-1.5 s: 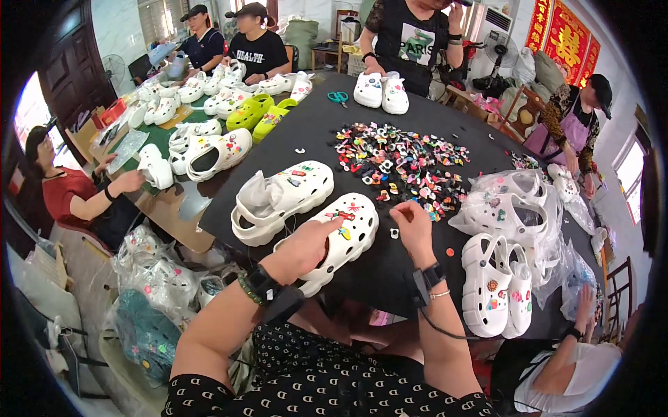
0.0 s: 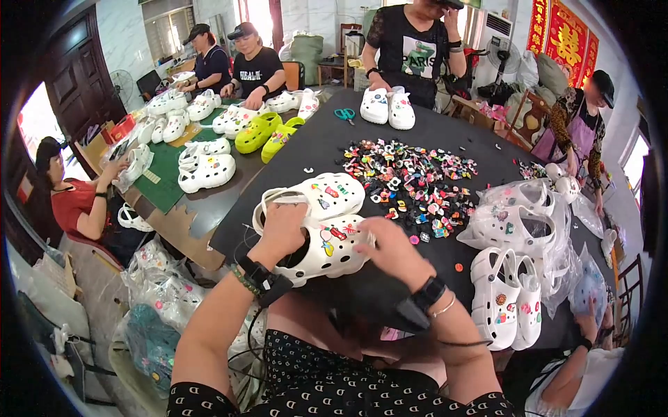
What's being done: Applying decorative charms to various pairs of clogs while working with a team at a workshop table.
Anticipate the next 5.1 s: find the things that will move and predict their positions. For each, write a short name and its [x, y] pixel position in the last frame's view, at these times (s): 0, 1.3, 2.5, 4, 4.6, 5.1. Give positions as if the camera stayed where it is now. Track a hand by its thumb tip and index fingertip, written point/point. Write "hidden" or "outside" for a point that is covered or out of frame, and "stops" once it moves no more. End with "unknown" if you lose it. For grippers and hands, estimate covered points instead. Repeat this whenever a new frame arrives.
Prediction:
white clog with bow and bottle charms: [322, 250] [325, 262] [305, 253] [222, 190] stops
white clog with red charms and plastic stuffing: [315, 200] [312, 212] [299, 204] [199, 172] stops
white clog with basketball and orange flower charms: [495, 299] [495, 299] [495, 299] [495, 299] [471, 299] [466, 297]
white clog with round red and green charms: [528, 300] [528, 300] [528, 300] [528, 300] [511, 299] [510, 253]
left hand: [299, 228]/[299, 214] [301, 238]/[310, 225] [274, 231]/[275, 224] [450, 261]/[461, 249] [488, 273]/[500, 277] [460, 254]/[472, 254]
right hand: [354, 248]/[358, 225] [343, 210]/[341, 200] [383, 265]/[383, 247] [360, 280]/[362, 265] [345, 283]/[339, 275] [344, 282]/[347, 274]

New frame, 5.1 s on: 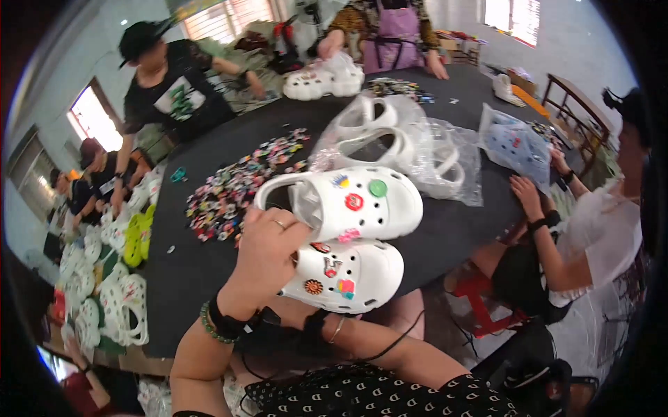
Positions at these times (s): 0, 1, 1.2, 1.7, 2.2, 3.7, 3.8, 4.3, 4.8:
white clog with basketball and orange flower charms: [336, 274] [222, 315] [220, 314] [216, 315] [221, 314] stops
white clog with round red and green charms: [349, 203] [196, 277] [195, 275] [191, 280] stops
left hand: [288, 247]/[298, 239] [196, 314]/[187, 300] [190, 315]/[179, 298] [197, 307]/[197, 320] [207, 304]/[217, 310] [217, 311]/[222, 312] stops
right hand: [267, 312]/[266, 303] [268, 301]/[260, 288] [267, 301]/[260, 289] [268, 301]/[259, 289] [259, 270]/[256, 256] [273, 238]/[275, 227] [276, 233]/[276, 225] [285, 221]/[284, 221] [273, 223]/[274, 223]

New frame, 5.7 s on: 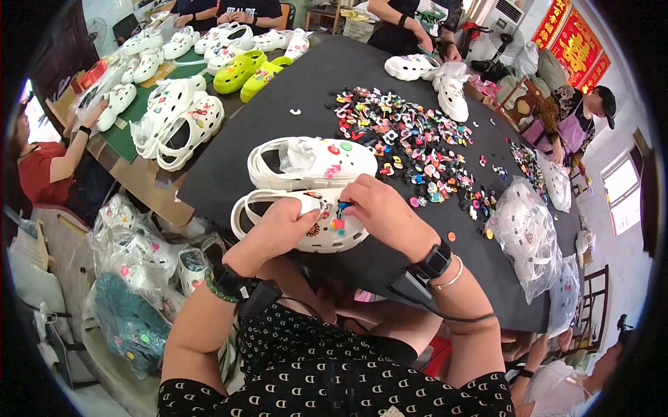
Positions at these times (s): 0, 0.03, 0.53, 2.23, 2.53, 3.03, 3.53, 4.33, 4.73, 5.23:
white clog with basketball and orange flower charms: [313, 220] [313, 220] [313, 220] [312, 224] [311, 218] [294, 192] [300, 194] stops
white clog with round red and green charms: [317, 163] [317, 163] [317, 163] [317, 163] [317, 163] [317, 163] [332, 153] [334, 156] stops
small blue shoe charm: [342, 206] [343, 207] [338, 213] hidden hidden [311, 193] stops
left hand: [318, 215]/[314, 217] [319, 214]/[313, 219] [320, 214]/[309, 221] [319, 228]/[319, 223] [315, 216]/[304, 216] [304, 182]/[284, 181] [323, 126]/[303, 125] [334, 148]/[305, 145] stops
right hand: [348, 206]/[347, 198] [350, 206]/[349, 198] [347, 212]/[346, 204] [337, 209]/[331, 177] [332, 213]/[333, 183] [312, 240]/[333, 188] [333, 241]/[342, 202] [451, 195]/[456, 187] [456, 195]/[458, 190] [444, 191]/[449, 182]

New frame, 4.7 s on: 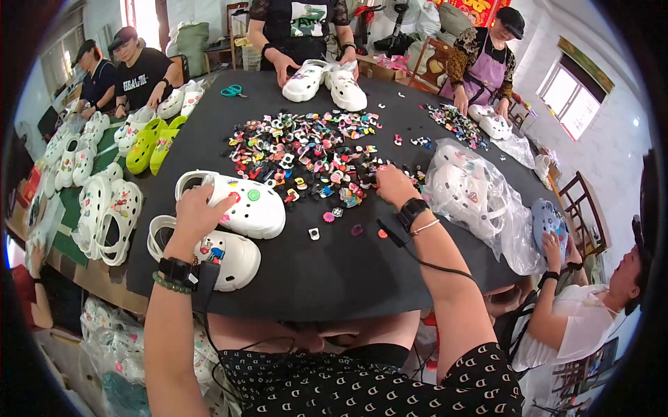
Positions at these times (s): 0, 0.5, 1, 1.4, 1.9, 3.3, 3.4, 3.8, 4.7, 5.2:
white clog with basketball and orange flower charms: [214, 256] [214, 256] [214, 256] [214, 256] [214, 256] [214, 256] [214, 256] [214, 256] [208, 256] [199, 261]
white clog with round red and green charms: [238, 204] [237, 204] [234, 206] [233, 207] [230, 208] [230, 205] [232, 205] [228, 208] [225, 208] [193, 213]
small pale multicolored shoe charm: hidden hidden [370, 175] [302, 195] [253, 208] hidden hidden [255, 207] [240, 207] [216, 200]
left hand: [233, 199]/[210, 206] [234, 201]/[211, 206] [236, 199]/[212, 204] [241, 200]/[216, 204] [243, 205]/[224, 196] [247, 203]/[230, 192] [246, 202]/[230, 190] [242, 200]/[223, 190] [196, 218]/[195, 191] [173, 235]/[174, 216]
right hand: [380, 185]/[380, 180] [365, 187]/[366, 176] [371, 176]/[374, 175] [310, 199]/[304, 194] [258, 212]/[257, 207] [259, 214]/[256, 173] [259, 212]/[260, 179] [291, 214]/[293, 186] [306, 265]/[304, 254] [309, 263]/[305, 253]

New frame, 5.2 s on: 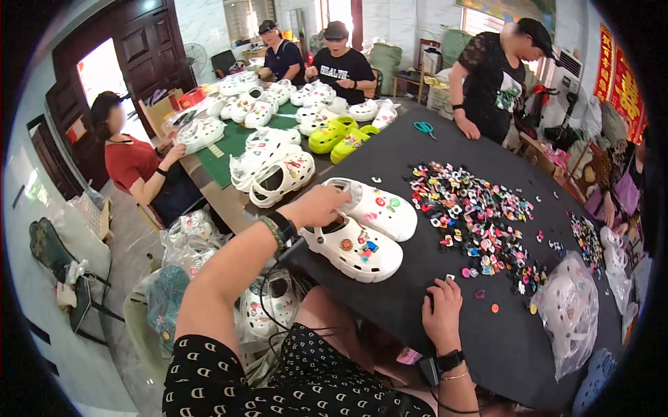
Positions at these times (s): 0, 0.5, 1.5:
white clog with basketball and orange flower charms: [353, 246] [309, 157] [260, 141]
white clog with round red and green charms: [375, 208] [320, 129] [271, 121]
small blue shoe charm: [372, 246] [331, 141] hidden
left hand: [337, 215]/[346, 201] [284, 144]/[284, 133] [401, 264]/[436, 226]

